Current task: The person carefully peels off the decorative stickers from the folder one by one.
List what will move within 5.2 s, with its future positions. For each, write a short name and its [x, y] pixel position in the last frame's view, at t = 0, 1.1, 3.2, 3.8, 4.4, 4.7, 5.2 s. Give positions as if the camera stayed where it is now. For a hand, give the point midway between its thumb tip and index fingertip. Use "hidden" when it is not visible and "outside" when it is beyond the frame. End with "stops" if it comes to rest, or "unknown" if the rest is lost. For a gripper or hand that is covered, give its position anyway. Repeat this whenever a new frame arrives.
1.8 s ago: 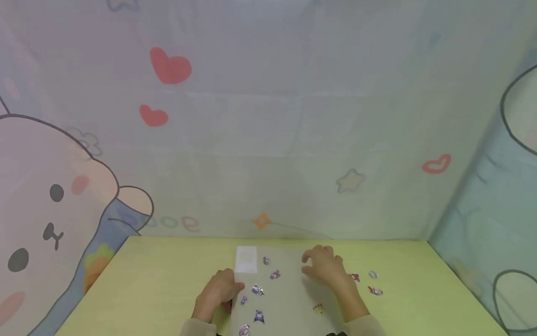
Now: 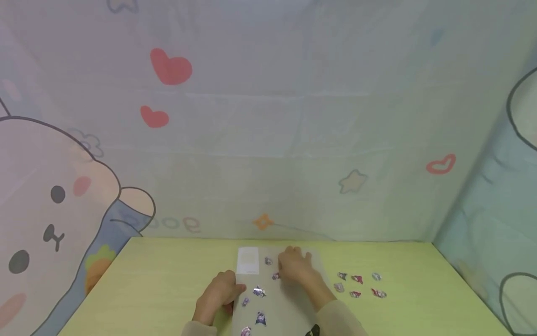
pink and purple cartoon sticker: [277, 275] [323, 266] [400, 291] stops
right hand: [288, 265] [331, 259] [406, 277] [398, 266] [354, 253] [317, 252] [284, 254]

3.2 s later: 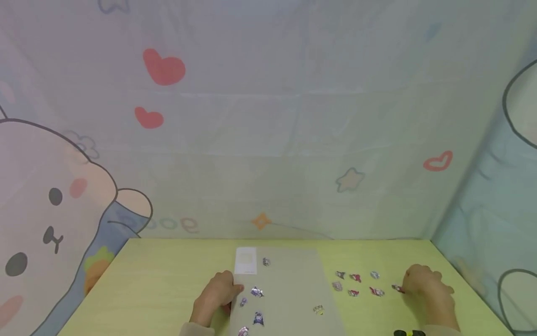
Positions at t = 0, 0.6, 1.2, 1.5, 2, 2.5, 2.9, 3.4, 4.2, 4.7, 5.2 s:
small purple cartoon sticker: [266, 261] [266, 261] [266, 261] [266, 261] [266, 261] [266, 261] [266, 262] [269, 258] [323, 256] [354, 264] [360, 267]
right hand: [404, 274] [396, 264] [352, 252] [315, 251] [282, 253] [274, 253] [274, 253] [278, 249] [327, 248] [356, 254] [362, 258]

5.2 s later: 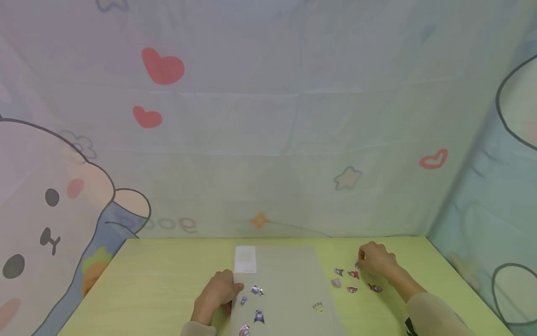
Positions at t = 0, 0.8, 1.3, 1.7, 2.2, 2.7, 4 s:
right hand: [361, 255] [363, 253] [350, 251] [331, 258] [321, 285] [319, 296] [322, 290]

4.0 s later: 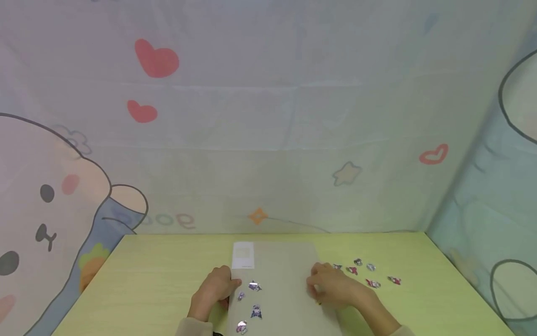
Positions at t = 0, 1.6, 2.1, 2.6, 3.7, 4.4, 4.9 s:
yellow cartoon sticker: [318, 301] [399, 293] stops
right hand: [319, 286] [399, 279] unknown

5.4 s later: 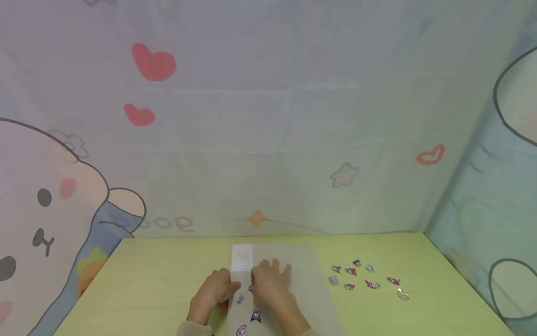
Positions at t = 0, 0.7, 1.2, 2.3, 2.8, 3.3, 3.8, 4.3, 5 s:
white and purple cartoon sticker: [251, 288] [254, 286] [268, 276] [333, 285] [345, 297] stops
right hand: [262, 280] [267, 276] [277, 266] [336, 272] [348, 283] [353, 284] [348, 276] [324, 269] [272, 288]

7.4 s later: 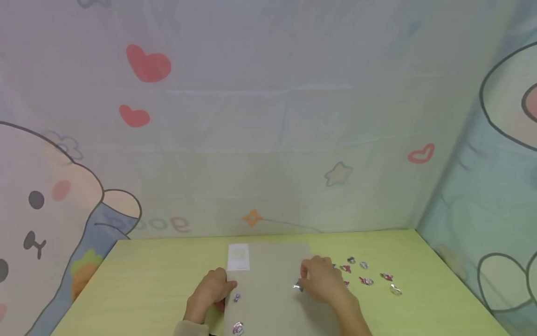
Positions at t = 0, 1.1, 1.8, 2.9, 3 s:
dark purple eared cartoon sticker: [299, 286] [354, 290] [355, 292] hidden hidden
right hand: [306, 272] [359, 276] [362, 278] [321, 270] [316, 269]

